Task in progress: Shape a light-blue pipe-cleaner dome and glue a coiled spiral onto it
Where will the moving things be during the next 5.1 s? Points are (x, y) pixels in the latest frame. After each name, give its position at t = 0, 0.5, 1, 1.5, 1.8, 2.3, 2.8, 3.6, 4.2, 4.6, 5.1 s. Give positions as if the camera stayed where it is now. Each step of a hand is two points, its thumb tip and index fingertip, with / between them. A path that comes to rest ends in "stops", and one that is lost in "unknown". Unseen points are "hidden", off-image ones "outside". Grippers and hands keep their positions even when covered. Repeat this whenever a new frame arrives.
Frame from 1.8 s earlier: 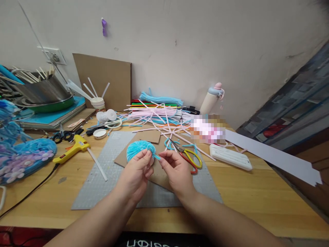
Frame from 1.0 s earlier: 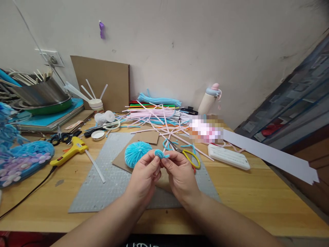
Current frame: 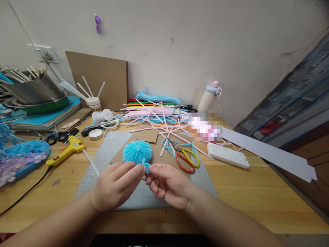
light-blue pipe-cleaner spiral: (147, 168) (147, 176) (146, 176) (144, 183) (146, 165) (146, 172) (143, 173) (142, 175) (145, 171) (141, 178) (137, 186)
yellow hot glue gun: (70, 148) (70, 148) (70, 148) (70, 148) (70, 148) (70, 148) (70, 148) (70, 148) (78, 158) (87, 169) (108, 173)
left hand: (137, 175)/(146, 173) (144, 177)/(142, 175) (147, 178)/(143, 179) (146, 187)/(140, 188) (149, 168)/(143, 175) (146, 172)/(141, 180) (144, 177)/(141, 179) (88, 158)/(85, 156) unknown
right hand: (147, 167)/(149, 176) (145, 176)/(152, 181) (144, 181)/(152, 186) (143, 190)/(149, 190) (146, 168)/(148, 172) (143, 176)/(150, 180) (139, 180)/(142, 183) (139, 179)/(147, 187) (142, 172)/(147, 182) (138, 180)/(146, 189) (132, 193)/(142, 199)

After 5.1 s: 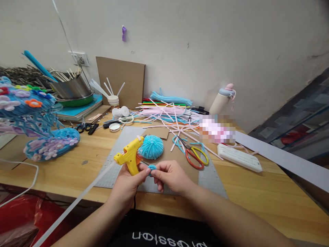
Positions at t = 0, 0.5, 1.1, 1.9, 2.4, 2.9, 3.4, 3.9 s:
light-blue pipe-cleaner spiral: (152, 168) (153, 166) (161, 156) stops
yellow hot glue gun: (130, 154) (132, 152) (131, 171) (131, 171) (131, 171) (130, 171) (130, 171) hidden
left hand: (151, 168)/(142, 158) (146, 163)/(142, 159) (136, 176)/(141, 178) (133, 173)/(137, 179) stops
right hand: (149, 172)/(156, 180) (152, 167)/(158, 176) (160, 156)/(163, 166) (160, 156)/(163, 167) (160, 157)/(163, 167) (160, 157)/(163, 168) (159, 158)/(163, 168) (160, 156)/(161, 165)

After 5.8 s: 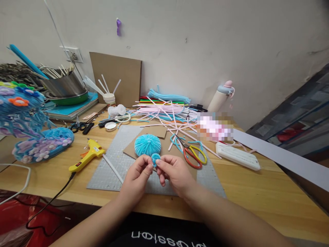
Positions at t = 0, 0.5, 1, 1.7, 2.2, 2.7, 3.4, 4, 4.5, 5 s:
left hand: (156, 163)/(153, 169) (155, 162)/(154, 169) (155, 161)/(150, 166) (148, 166)/(152, 167) (149, 168)/(155, 166) (146, 169)/(154, 166) stops

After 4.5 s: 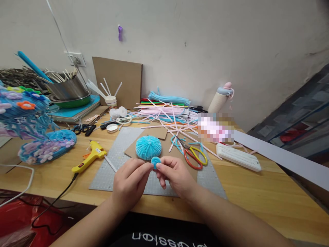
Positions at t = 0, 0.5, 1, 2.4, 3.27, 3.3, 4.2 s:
light-blue pipe-cleaner spiral: (155, 163) (155, 163) (154, 166) (152, 173) (147, 174) (148, 173) (152, 180)
left hand: (148, 168)/(154, 166) (146, 169)/(154, 167) (145, 167)/(152, 169) (142, 175)/(149, 176) (136, 171)/(142, 177) (137, 171)/(142, 177) (140, 175)/(146, 183)
right hand: (156, 164)/(158, 173) (156, 164)/(157, 173) (154, 166)/(154, 174) (152, 176)/(153, 184) (151, 185)/(150, 179) (152, 183)/(151, 179) (161, 181)/(153, 183)

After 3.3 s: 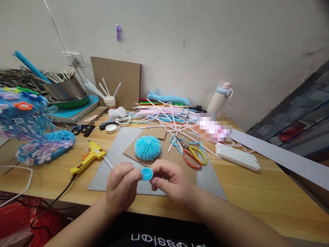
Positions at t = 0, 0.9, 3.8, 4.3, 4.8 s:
light-blue pipe-cleaner spiral: (147, 174) (150, 180) (49, 212) (79, 199) (105, 187)
yellow hot glue gun: (91, 155) (91, 155) (66, 157) (91, 151) (158, 151)
left hand: (135, 171)/(141, 177) (139, 175)/(145, 183) (27, 218)/(26, 228) unknown
right hand: (150, 184)/(149, 179) (160, 182)/(151, 184) (79, 170)/(78, 171) (103, 157)/(106, 164) (148, 169)/(144, 159)

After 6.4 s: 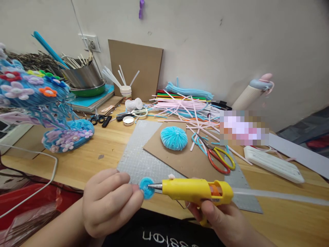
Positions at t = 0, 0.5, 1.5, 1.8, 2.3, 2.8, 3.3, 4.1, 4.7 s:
light-blue pipe-cleaner spiral: (147, 188) (146, 188) (146, 187) (146, 187) (145, 187) (144, 194) (123, 185) (101, 149) (164, 127)
yellow hot glue gun: (196, 192) (198, 193) (198, 194) (198, 193) (197, 193) (193, 202) (186, 168) (121, 145) (121, 145)
left hand: (137, 185)/(140, 195) (134, 188)/(139, 195) (135, 187)/(139, 194) (135, 187)/(140, 195) (135, 188)/(138, 194) (140, 198)/(139, 205) (107, 188)/(118, 191) (102, 147)/(100, 154) (165, 127)/(163, 128)
right hand: (200, 202)/(188, 209) (201, 201)/(192, 208) (199, 202)/(183, 199) (197, 200)/(191, 210) (196, 199)/(190, 211) (191, 212)/(181, 204) (187, 168)/(177, 177) unknown

